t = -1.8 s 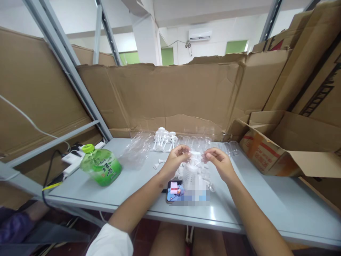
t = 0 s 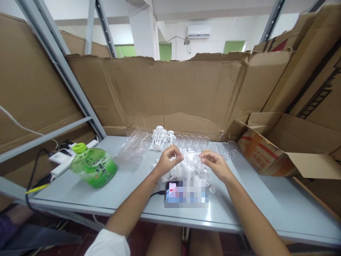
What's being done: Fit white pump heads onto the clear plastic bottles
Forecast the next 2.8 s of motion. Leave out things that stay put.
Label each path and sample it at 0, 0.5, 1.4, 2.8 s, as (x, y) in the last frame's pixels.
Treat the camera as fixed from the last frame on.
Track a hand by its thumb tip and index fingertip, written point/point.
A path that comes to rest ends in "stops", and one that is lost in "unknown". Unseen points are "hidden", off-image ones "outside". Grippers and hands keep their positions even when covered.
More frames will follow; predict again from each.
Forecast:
clear plastic bag with pump bottle: (192, 171) (195, 171) (193, 167) (199, 167)
left hand: (183, 157)/(182, 154) (191, 166)/(194, 156) (192, 168)/(192, 153) (196, 158)/(196, 149)
right hand: (202, 159)/(200, 157) (207, 155)/(205, 152) (201, 158)/(203, 159) (204, 157)/(202, 157)

